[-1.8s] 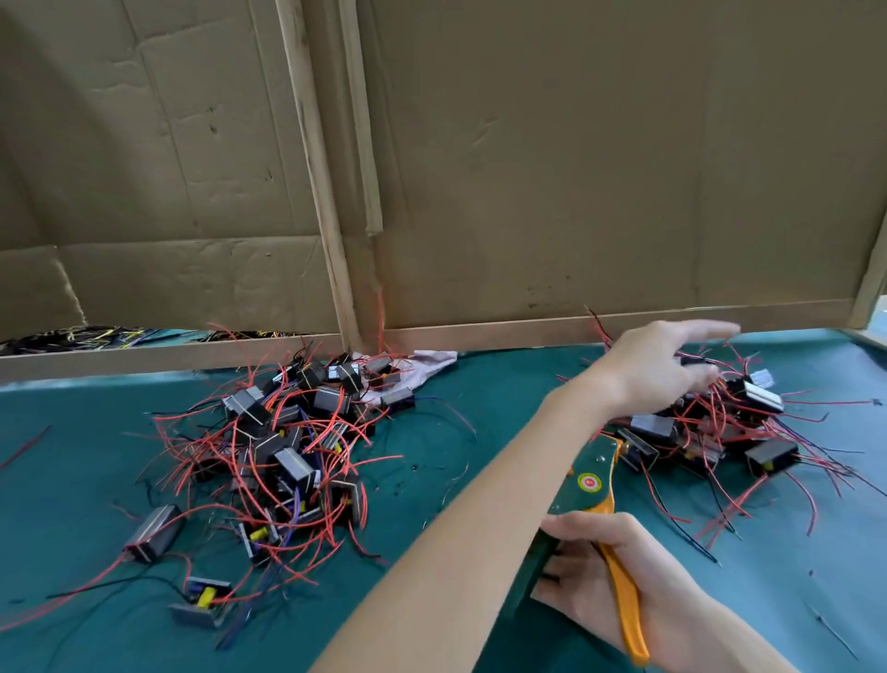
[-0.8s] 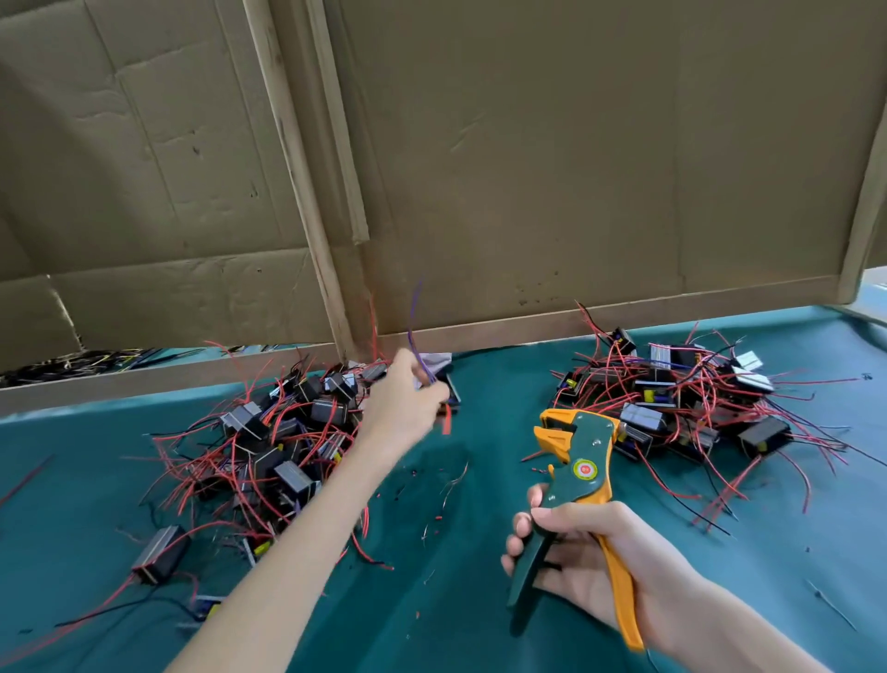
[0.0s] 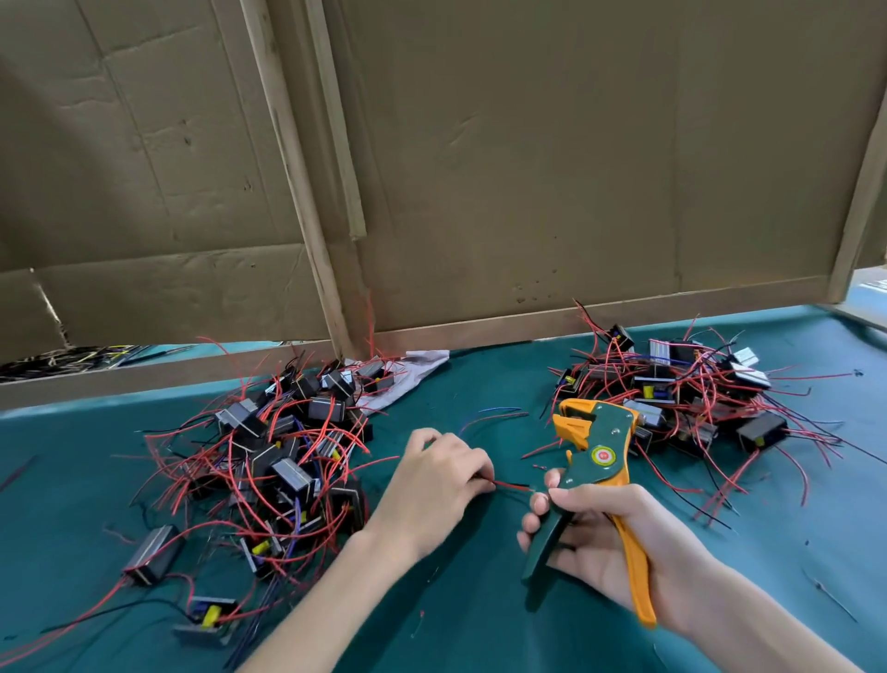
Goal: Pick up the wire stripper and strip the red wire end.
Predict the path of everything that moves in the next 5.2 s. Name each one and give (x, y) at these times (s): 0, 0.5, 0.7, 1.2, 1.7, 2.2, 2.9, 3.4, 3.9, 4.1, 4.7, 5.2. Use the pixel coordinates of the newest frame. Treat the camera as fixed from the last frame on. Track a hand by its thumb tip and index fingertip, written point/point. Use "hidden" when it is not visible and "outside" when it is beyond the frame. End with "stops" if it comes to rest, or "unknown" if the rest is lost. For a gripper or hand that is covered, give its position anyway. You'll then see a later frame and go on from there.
green and orange wire stripper: (600, 459) (593, 459) (587, 463) (577, 487) (575, 500) (577, 504) (591, 477) (576, 499) (576, 513) (573, 497) (585, 475) (572, 477)
small black module with blue lead: (435, 422) (422, 455) (424, 479) (409, 493) (396, 506) (395, 504) (389, 508) (384, 512) (380, 512) (400, 513) (689, 319) hidden
left hand: (499, 475)/(494, 471) (446, 410)/(442, 402) (462, 425)/(463, 417) (478, 437)/(480, 441) (486, 448)/(481, 455) (477, 450)/(479, 455) (477, 418)/(495, 429) (486, 435)/(502, 461) (475, 451)/(488, 476) (469, 447)/(474, 474) (672, 285)/(612, 201) (361, 394)/(360, 375)
right hand: (545, 510)/(543, 495) (540, 531)/(535, 502) (529, 534)/(529, 515) (528, 571)/(526, 545) (535, 588)/(537, 569) (519, 582)/(545, 581) (537, 560)/(539, 539) (520, 581)/(528, 567) (503, 587)/(545, 597) (503, 559)/(545, 579) (549, 566)/(497, 517) (527, 551)/(515, 525)

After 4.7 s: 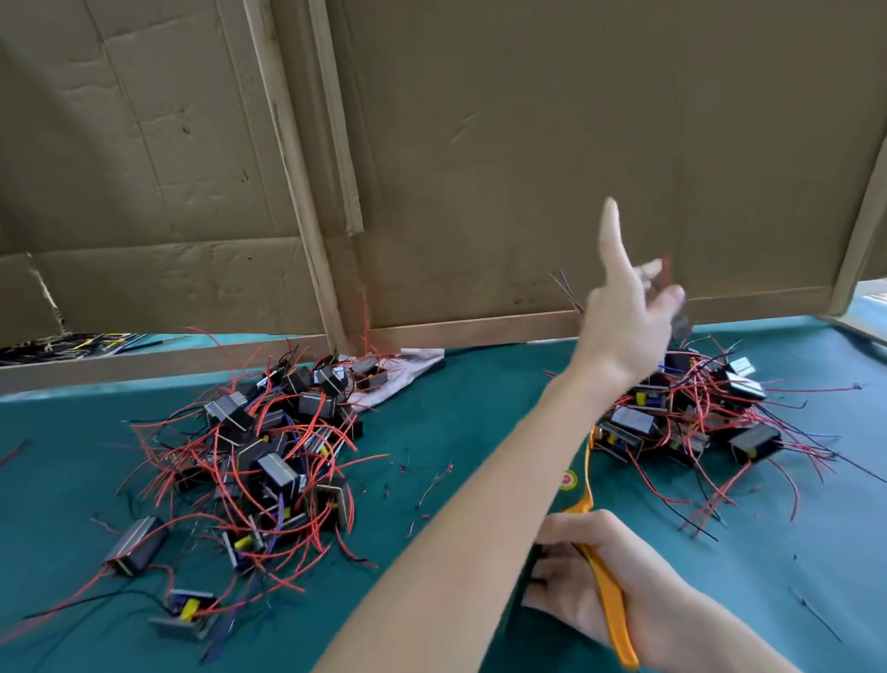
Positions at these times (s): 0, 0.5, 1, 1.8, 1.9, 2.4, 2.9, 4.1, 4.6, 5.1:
green and orange wire stripper: (571, 482) (558, 483) (561, 481) (602, 456) (604, 455) (592, 457) (580, 463) (573, 481) (580, 479) (568, 477)
small black wired module: hidden hidden (366, 344) (448, 479) (438, 486) (449, 475) (459, 465) (434, 477) (420, 489) (431, 496)
left hand: (669, 291)/(611, 203) (353, 390)/(353, 371) (382, 356)/(380, 328) (440, 446)/(420, 472) (429, 436)/(432, 435) (455, 426)/(469, 419) (479, 398)/(471, 388) (491, 414)/(495, 426) (479, 419)/(473, 432) (458, 427)/(460, 454)
right hand: (529, 574)/(482, 521) (508, 558)/(499, 530) (516, 545)/(506, 527) (542, 490)/(539, 483) (549, 481)/(542, 478) (534, 501)/(528, 490) (525, 516)/(517, 510) (512, 536)/(515, 535) (511, 527)/(562, 559) (509, 536)/(518, 531)

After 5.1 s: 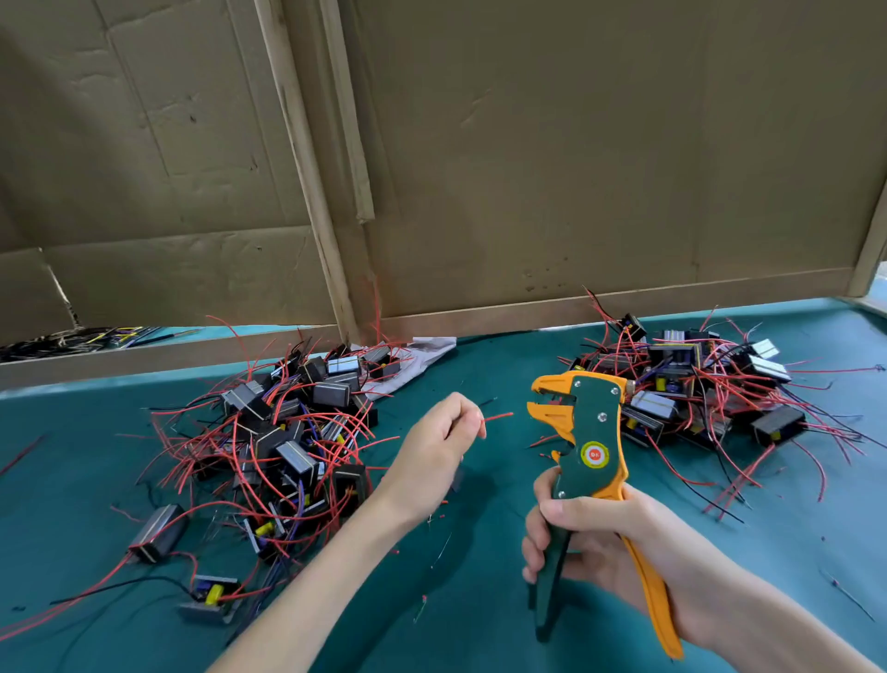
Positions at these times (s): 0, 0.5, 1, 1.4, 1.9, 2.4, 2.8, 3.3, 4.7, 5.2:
green and orange wire stripper: (593, 458) (601, 463) (606, 482) (602, 452) (621, 443) (613, 445) (609, 445) (612, 447) (608, 449) (602, 449)
small black wired module: (455, 479) (457, 464) (444, 471) (469, 404) (774, 369) stops
small black wired module: hidden hidden hidden hidden hidden hidden hidden (425, 342) (475, 463) (464, 463)
left hand: (478, 411)/(480, 438) (511, 395)/(521, 414) (506, 414)/(506, 434) (502, 335)/(507, 351) (720, 309)/(724, 305) (370, 357)/(366, 350) (390, 366)/(378, 353) (421, 362)/(432, 329) (480, 415)/(472, 415) (480, 411)/(483, 407)
right hand: (535, 518)/(543, 513) (545, 540)/(547, 524) (526, 547)/(578, 560) (539, 526)/(532, 498) (559, 513)/(551, 480) (551, 500)/(551, 481) (551, 501)/(548, 485) (550, 509)/(552, 486) (549, 507)/(545, 490) (545, 520)/(541, 495)

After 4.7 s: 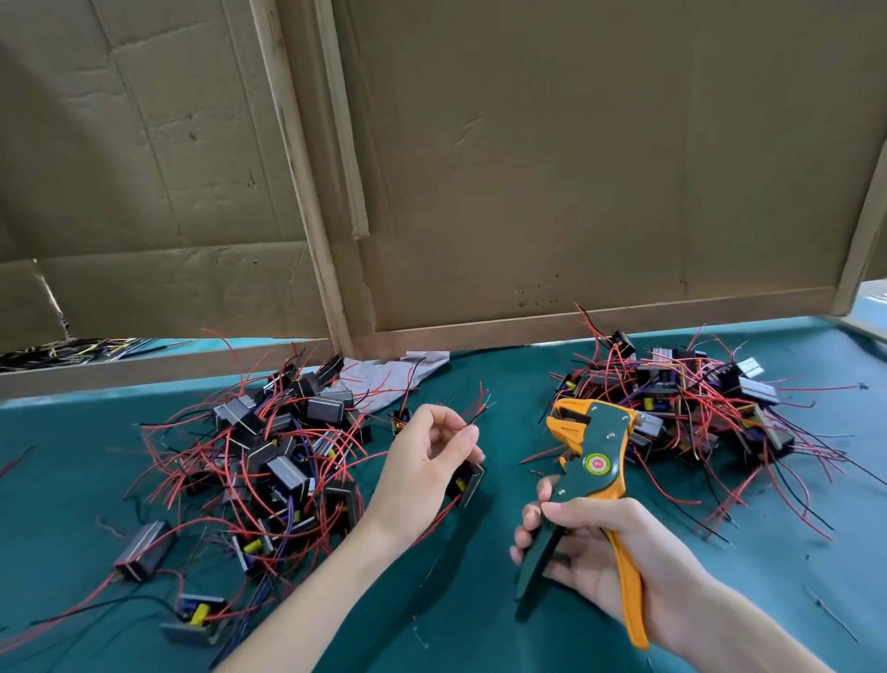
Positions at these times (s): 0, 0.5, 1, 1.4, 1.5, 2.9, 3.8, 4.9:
green and orange wire stripper: (596, 468) (590, 468) (589, 484) (587, 496) (588, 501) (593, 487) (591, 500) (585, 480)
small black wired module: (466, 480) (455, 481) (468, 479) (454, 486) (449, 486) (450, 481) (427, 484) (686, 348)
left hand: (471, 432)/(463, 432) (471, 429)/(474, 424) (496, 418)/(500, 429) (493, 432)/(491, 444) (490, 434)/(490, 448) (505, 419)/(502, 425) (491, 437)/(494, 444) (562, 356)/(597, 334)
right hand: (538, 526)/(533, 509) (533, 540)/(530, 513) (531, 563)/(531, 545) (527, 569)/(542, 570) (520, 568)/(547, 581) (530, 552)/(541, 548) (522, 562)/(545, 574) (521, 544)/(521, 520)

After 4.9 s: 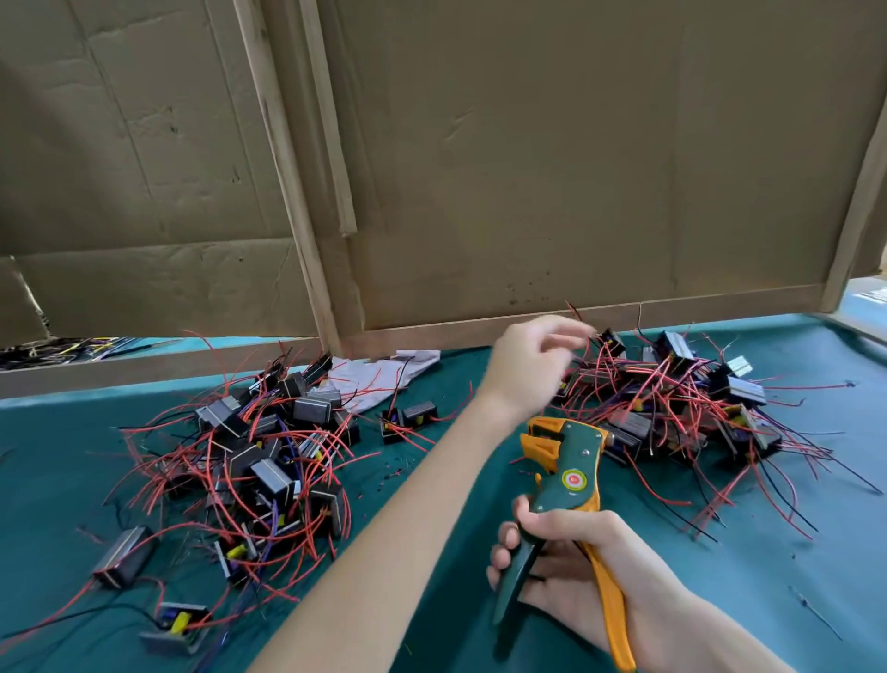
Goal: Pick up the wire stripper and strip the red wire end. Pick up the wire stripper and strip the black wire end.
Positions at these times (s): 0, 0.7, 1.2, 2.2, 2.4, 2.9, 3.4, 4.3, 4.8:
green and orange wire stripper: (572, 483) (576, 480) (601, 462) (600, 463) (598, 464) (593, 468) (591, 468) (576, 496) (578, 506)
small black wired module: (419, 413) (454, 380) (465, 465) (444, 443) (434, 413) (437, 415) (423, 431) (402, 455) (388, 472)
left hand: (551, 356)/(586, 334) (451, 359)/(446, 361) (461, 448)/(449, 445) (468, 408)/(455, 404) (452, 372)/(437, 368) (456, 370)/(439, 361) (441, 381)/(445, 379) (479, 434)/(481, 437) (474, 444)/(473, 443)
right hand: (507, 549)/(508, 524) (511, 534)/(514, 521) (531, 510)/(541, 491) (535, 499)/(538, 492) (534, 505)/(537, 498) (531, 518)/(530, 505) (529, 517)/(528, 504) (520, 576)/(522, 564) (505, 571)/(555, 591)

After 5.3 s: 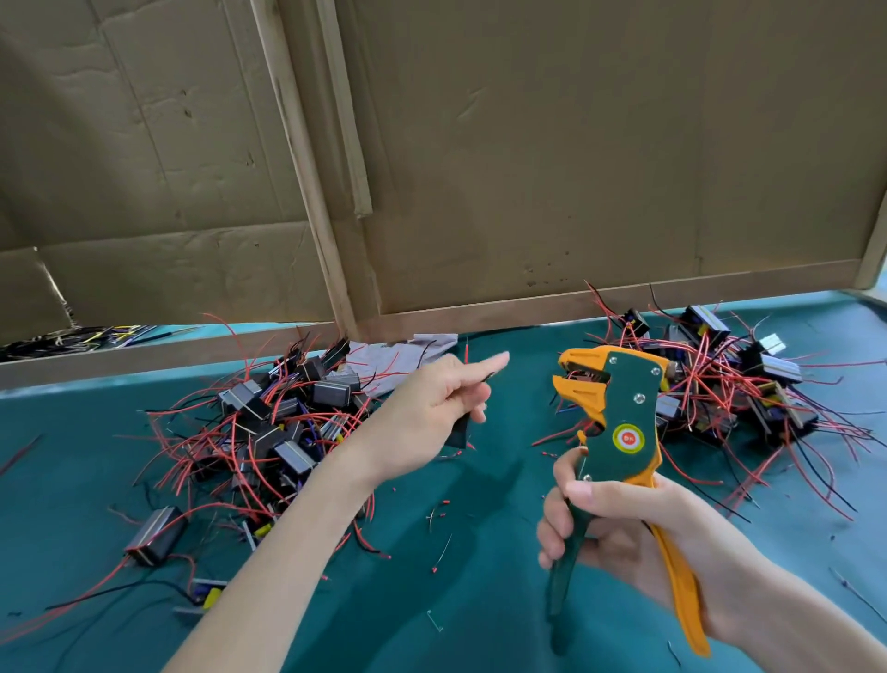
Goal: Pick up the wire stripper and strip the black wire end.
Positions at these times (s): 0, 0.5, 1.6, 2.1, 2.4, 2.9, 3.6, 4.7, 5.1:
green and orange wire stripper: (626, 443) (620, 457) (607, 459) (607, 457) (608, 457) (610, 454) (618, 458) (625, 471) (629, 441)
small black wired module: (456, 432) hidden (588, 310) (712, 332) stops
small black wired module: hidden hidden (410, 408) (414, 410) (416, 411) (439, 431) (479, 467) (461, 475) (463, 463)
left hand: (486, 384)/(516, 352) (521, 391)/(533, 386) (573, 276)/(581, 275) (417, 341)/(405, 333) (415, 365)/(417, 377) (469, 375)/(470, 373) (518, 386)/(527, 392) (532, 403)/(514, 407) (497, 379)/(498, 397)
right hand: (563, 501)/(569, 497) (558, 524)/(560, 516) (549, 498)/(544, 490) (546, 503)/(545, 496) (549, 501)/(546, 493) (553, 500)/(547, 491) (558, 538)/(557, 515) (548, 518)/(593, 547) (563, 487)/(564, 493)

